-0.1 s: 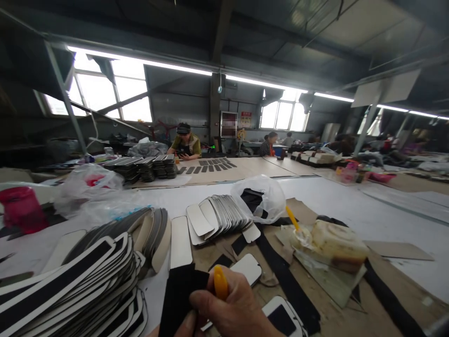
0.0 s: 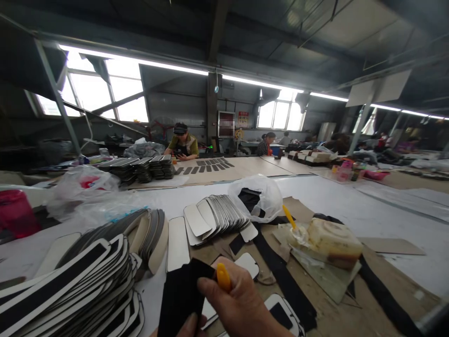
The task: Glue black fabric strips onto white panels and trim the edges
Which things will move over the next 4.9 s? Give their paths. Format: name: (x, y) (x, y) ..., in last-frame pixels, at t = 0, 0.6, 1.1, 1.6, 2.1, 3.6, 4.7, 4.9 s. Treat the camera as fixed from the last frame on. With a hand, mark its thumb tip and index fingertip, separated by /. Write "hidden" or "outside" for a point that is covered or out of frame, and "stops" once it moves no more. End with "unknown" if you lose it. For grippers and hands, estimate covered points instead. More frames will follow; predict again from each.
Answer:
yellow-handled glue brush: (223, 278) (248, 264) (257, 237) (198, 288) (192, 294) (245, 257) (245, 257) (251, 245)
bunch of black fabric strips: (179, 301) (156, 335) outside outside outside (173, 306) stops
black fabric strip: (199, 284) (219, 270) (253, 261) (226, 297) (222, 294) (216, 287) (217, 288) (219, 283)
right hand: (199, 282)/(215, 294) (230, 239)/(236, 251) (243, 247)/(254, 249) (196, 301)/(202, 302) (191, 305)/(197, 302) (243, 264)/(248, 262) (242, 265)/(249, 258) (245, 248)/(253, 249)

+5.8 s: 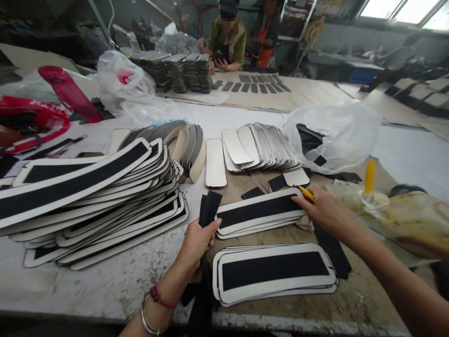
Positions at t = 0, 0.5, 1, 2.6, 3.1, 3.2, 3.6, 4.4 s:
yellow-handled glue brush: (309, 196) (338, 212) (348, 231) (370, 253) (361, 250) (361, 251) (360, 253) (358, 259)
bunch of black fabric strips: (207, 229) (189, 236) (186, 234) (194, 270) (191, 275) (191, 276) (193, 272) (196, 280)
white rounded panel: (259, 211) (261, 209) (253, 221) (274, 228) (272, 229) (272, 231) (262, 232) (267, 235)
black fabric strip: (258, 210) (262, 208) (251, 218) (271, 225) (270, 226) (270, 228) (261, 230) (266, 231)
left hand: (222, 219)/(215, 229) (205, 216)/(193, 237) (209, 229)/(195, 227) (211, 242)/(205, 246) (211, 244)/(205, 244) (211, 245)/(206, 243) (208, 241)/(208, 231) (212, 248)/(213, 245)
right hand: (296, 198)/(307, 200) (308, 198)/(320, 203) (313, 215)/(318, 223) (334, 239)/(330, 237) (330, 231)/(330, 239) unknown

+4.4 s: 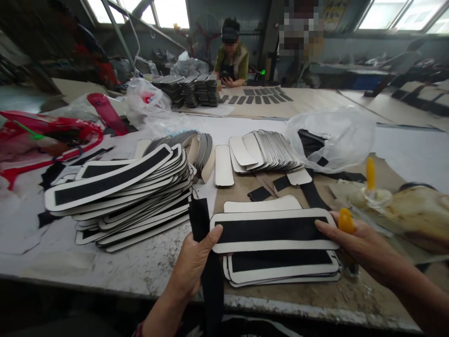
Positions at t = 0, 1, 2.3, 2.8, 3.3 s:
yellow-handled glue brush: (347, 236) (356, 248) (418, 177) (400, 178) (342, 198)
bunch of black fabric strips: (208, 253) (208, 236) hidden hidden (212, 211)
white rounded panel: (272, 231) (262, 273) (282, 272) stops
black fabric strip: (272, 229) (261, 272) (283, 275) stops
left hand: (221, 226)/(221, 228) (228, 245)/(216, 260) unknown
right hand: (314, 223)/(315, 229) (335, 243)/(349, 257) (409, 171)/(413, 175) (381, 177)/(379, 180) (354, 187)/(354, 191)

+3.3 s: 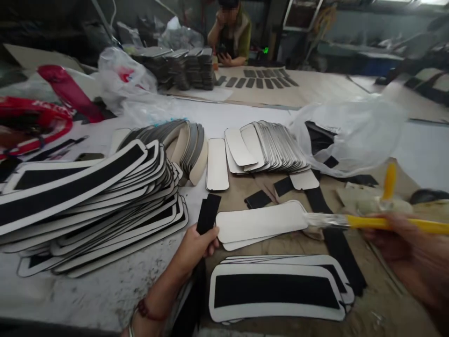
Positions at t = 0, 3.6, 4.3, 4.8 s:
yellow-handled glue brush: (372, 223) (447, 234) (236, 212) (232, 211)
bunch of black fabric strips: (204, 227) (182, 275) (199, 233) (201, 223)
black fabric strip: hidden (391, 247) (257, 230) (255, 226)
left hand: (222, 226)/(218, 235) (211, 251)/(206, 253) (217, 225)/(213, 230) (219, 220)/(213, 228)
right hand: (393, 212)/(389, 215) (395, 237)/(398, 238) (232, 223)/(241, 226) (230, 220)/(237, 222)

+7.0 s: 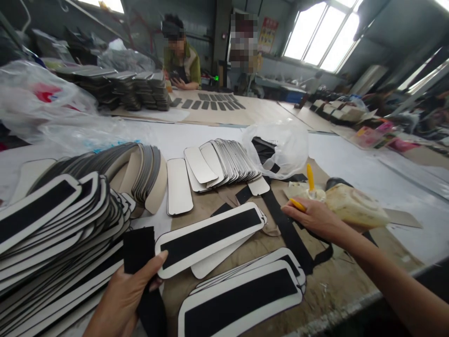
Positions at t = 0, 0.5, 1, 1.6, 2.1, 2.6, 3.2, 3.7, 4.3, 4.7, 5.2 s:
yellow-handled glue brush: (299, 206) (312, 225) (331, 245) (345, 257) (318, 242) (316, 248) (313, 253) (315, 251) (310, 251) (310, 251) (314, 246)
bunch of black fabric strips: (155, 265) (139, 285) (138, 328) outside outside (152, 335) outside outside outside outside outside
white rounded panel: (224, 244) (229, 254) (239, 271) (267, 273) (236, 279) (239, 282) (239, 291) (241, 291) stops
black fabric strip: (224, 245) (231, 257) (243, 278) (269, 283) (238, 283) (241, 284) (241, 293) (243, 295) (243, 291) (243, 292) (246, 294)
black fabric strip: (323, 255) (340, 303) (367, 313) (380, 331) (361, 330) (354, 325) outside (344, 329) (343, 329) (341, 328) (343, 322)
right hand: (283, 207)/(293, 216) (290, 230)/(295, 236) (309, 243)/(324, 255) (319, 247)/(317, 258) (307, 242)/(295, 256) (297, 253)/(300, 264) (294, 258)/(296, 263) (293, 258)/(294, 259) (291, 255)/(293, 261) (290, 256)/(297, 261) (294, 252)/(295, 258)

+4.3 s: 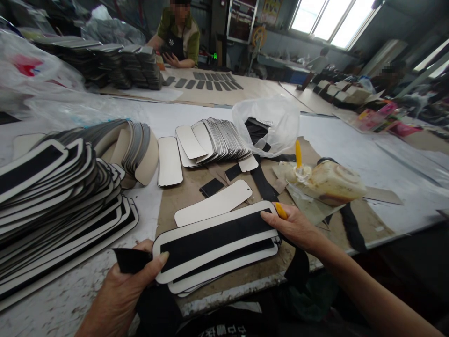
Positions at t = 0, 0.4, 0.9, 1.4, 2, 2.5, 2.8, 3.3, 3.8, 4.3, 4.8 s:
yellow-handled glue brush: (281, 212) (281, 211) (285, 206) (282, 218) (280, 225) (281, 222) (282, 222) (282, 223) (288, 225) (282, 242) (281, 240)
bunch of black fabric strips: (142, 280) (143, 278) (140, 278) (141, 280) (142, 281) (143, 277) (143, 281) (141, 287) (146, 275) (154, 267) (154, 266)
white rounded panel: (216, 240) (216, 240) (217, 240) (218, 246) (222, 254) (218, 252) (226, 250) (228, 251) (227, 252) (223, 254) (223, 254)
black fabric strip: (216, 240) (216, 240) (217, 241) (218, 245) (222, 254) (218, 251) (225, 248) stops
black fabric strip: (297, 267) (296, 266) (298, 261) (309, 271) hidden hidden hidden hidden hidden hidden hidden
right hand: (264, 215)/(266, 221) (262, 215)/(270, 220) (266, 211)/(267, 218) (267, 219)/(271, 231) (264, 227)/(279, 237) (267, 222)/(279, 234) (266, 227)/(279, 235) (268, 229)/(282, 237) (273, 224)/(278, 231) (277, 240)/(276, 237) (272, 238)/(275, 235)

